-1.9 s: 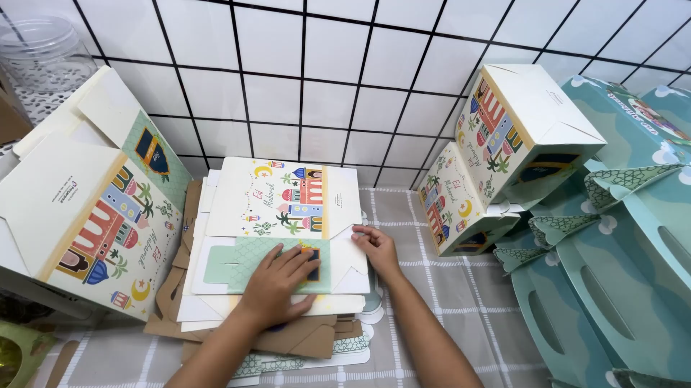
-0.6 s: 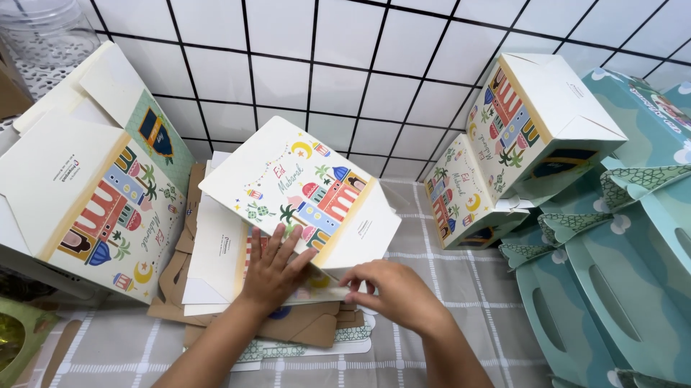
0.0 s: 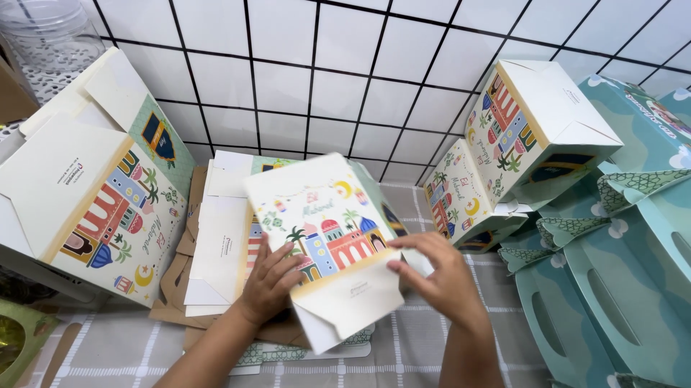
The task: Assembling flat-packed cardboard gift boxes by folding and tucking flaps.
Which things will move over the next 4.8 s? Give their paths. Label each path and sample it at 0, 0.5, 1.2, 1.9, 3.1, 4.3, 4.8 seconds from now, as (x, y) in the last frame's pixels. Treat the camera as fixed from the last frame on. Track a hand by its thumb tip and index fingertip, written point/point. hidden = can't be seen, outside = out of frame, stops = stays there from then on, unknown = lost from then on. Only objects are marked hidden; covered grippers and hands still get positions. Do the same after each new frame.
cream and mint Eid Mubarak gift box: (326, 242) (328, 223) (320, 221) (335, 208) (338, 211) (329, 205) (314, 200)
left hand: (309, 278)/(299, 276) (277, 249)/(281, 238) (239, 231)/(250, 214) (273, 242)/(271, 219) (217, 216)/(259, 202) (296, 262)/(272, 203) (268, 237)/(250, 195)
right hand: (391, 266)/(390, 245) (365, 245)/(379, 207) (350, 238)/(368, 210) (425, 201)/(418, 190) (377, 257)/(376, 205) (375, 259)/(391, 201) (385, 277)/(372, 216)

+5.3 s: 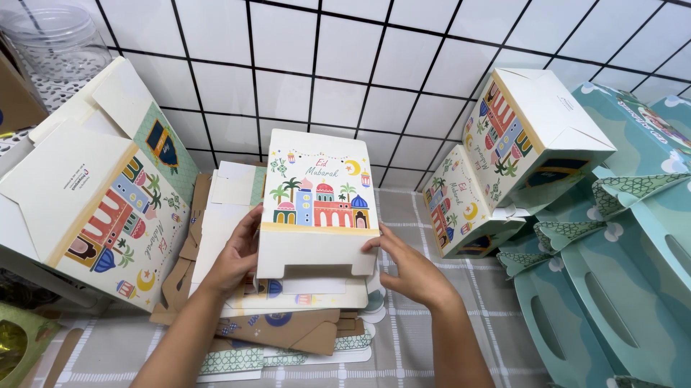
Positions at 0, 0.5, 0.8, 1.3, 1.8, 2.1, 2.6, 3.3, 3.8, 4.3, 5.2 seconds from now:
cream and mint Eid Mubarak gift box: (318, 205) (319, 203) (318, 201) (321, 201) (326, 200) (326, 199) (327, 199) (317, 196) (326, 197) (335, 203) (318, 210)
left hand: (275, 259)/(264, 208) (277, 259)/(262, 205) (275, 251)/(259, 213) (257, 245)/(264, 238) (290, 260)/(268, 233) (293, 267)/(268, 236) (291, 262)/(277, 235) (301, 274)/(293, 233) (298, 282)/(296, 244) (303, 293)/(306, 255) (300, 266)/(254, 214)
right hand: (387, 281)/(365, 253) (371, 280)/(360, 249) (369, 279)/(357, 243) (362, 279)/(358, 234) (367, 268)/(363, 233) (347, 280)/(359, 234) (343, 282)/(359, 234) (381, 253)/(390, 199) (344, 242)/(391, 205) (357, 239)/(389, 216) (349, 242)/(387, 206)

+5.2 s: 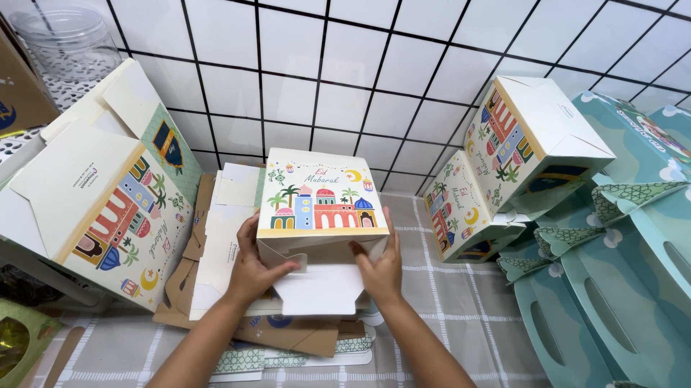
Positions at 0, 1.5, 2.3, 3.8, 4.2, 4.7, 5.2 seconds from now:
cream and mint Eid Mubarak gift box: (322, 213) (318, 204) (324, 199) (323, 198) (340, 203) (361, 203) (360, 203)
left hand: (303, 269)/(258, 216) (268, 280)/(254, 227) (291, 257)/(262, 230) (305, 269)/(262, 208) (322, 249)/(279, 203) (339, 213)/(290, 180) (338, 209)/(290, 177)
right hand: (351, 245)/(390, 210) (393, 271)/(381, 221) (348, 248)/(381, 235) (346, 256)/(374, 226) (358, 245)/(387, 220) (384, 210)/(429, 183) (378, 215)/(428, 178)

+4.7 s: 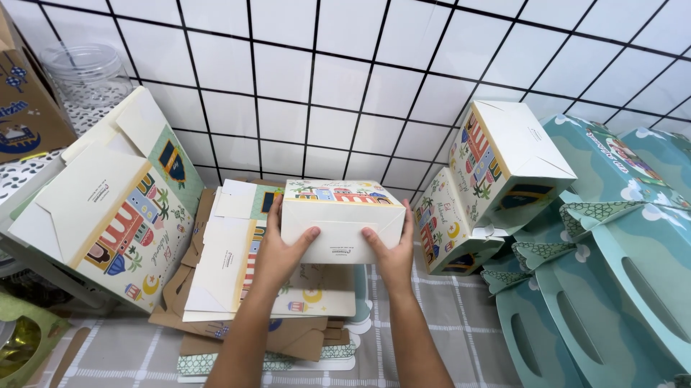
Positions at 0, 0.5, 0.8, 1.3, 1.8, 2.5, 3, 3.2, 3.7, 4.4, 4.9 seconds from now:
cream and mint Eid Mubarak gift box: (341, 219) (340, 219) (340, 220) (346, 217) (334, 242) (345, 219) (344, 244) (344, 244) (346, 250) stops
left hand: (319, 228)/(277, 197) (318, 224)/(277, 195) (318, 229)/(278, 194) (330, 251)/(279, 190) (309, 234)/(282, 214) (307, 240)/(311, 235) (306, 269)/(304, 223) (319, 261)/(309, 224) (322, 276)/(318, 248) (334, 272)/(323, 249) (311, 248)/(307, 228)
right hand: (362, 226)/(407, 200) (357, 230)/(405, 196) (355, 234)/(408, 198) (360, 246)/(414, 198) (379, 233)/(391, 221) (391, 251)/(414, 215) (385, 268)/(396, 222) (386, 262)/(392, 227) (384, 295)/(377, 247) (405, 266)/(411, 252) (403, 250)/(405, 237)

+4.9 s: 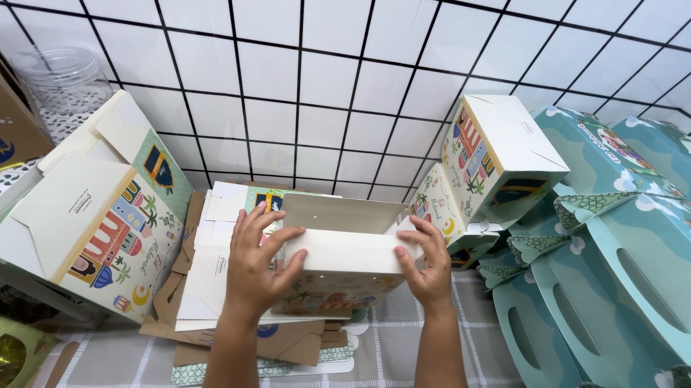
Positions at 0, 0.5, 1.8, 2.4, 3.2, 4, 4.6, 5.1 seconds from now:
cream and mint Eid Mubarak gift box: (343, 253) (345, 257) (347, 256) (345, 236) (346, 187) (349, 202) stops
left hand: (306, 250)/(301, 231) (315, 264)/(290, 249) (342, 273)/(318, 245) (322, 231)/(274, 179) (312, 136)/(299, 120) (293, 178)/(295, 152) (295, 202)/(301, 168) (300, 200)/(299, 163)
right hand: (399, 249)/(401, 235) (381, 287)/(394, 247) (368, 281)/(378, 248) (362, 241)/(430, 194) (392, 148)/(405, 139) (360, 184)/(366, 171) (356, 196)/(357, 175) (358, 204)/(354, 190)

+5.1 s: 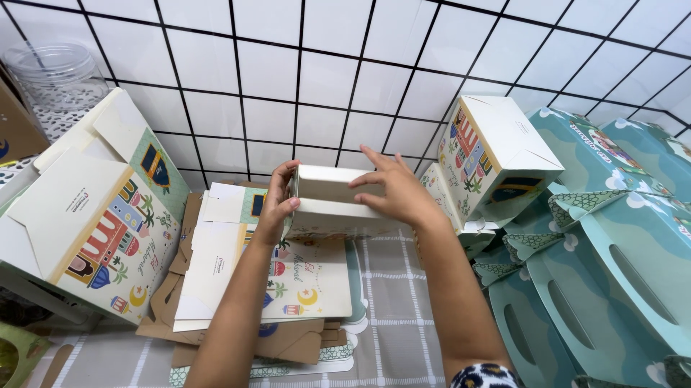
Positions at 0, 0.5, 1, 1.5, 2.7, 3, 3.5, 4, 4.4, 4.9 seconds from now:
cream and mint Eid Mubarak gift box: (348, 205) (349, 205) (353, 208) (355, 211) (346, 199) (344, 204) (337, 216) stops
left hand: (300, 199)/(298, 163) (320, 208)/(304, 173) (317, 223)/(308, 180) (317, 222)/(310, 182) (326, 237)/(288, 167) (328, 247)/(291, 176) (330, 269)/(319, 212) (333, 270)/(325, 223) (336, 267)/(330, 230) (338, 269)/(332, 233)
right hand: (358, 203)/(354, 189) (352, 251)/(353, 174) (414, 183)/(414, 188) (390, 207)/(382, 214) (342, 215)/(345, 195) (333, 224)/(342, 202) (346, 246)/(354, 229) (348, 244)/(354, 230) (349, 244)/(356, 231) (352, 245)/(352, 237)

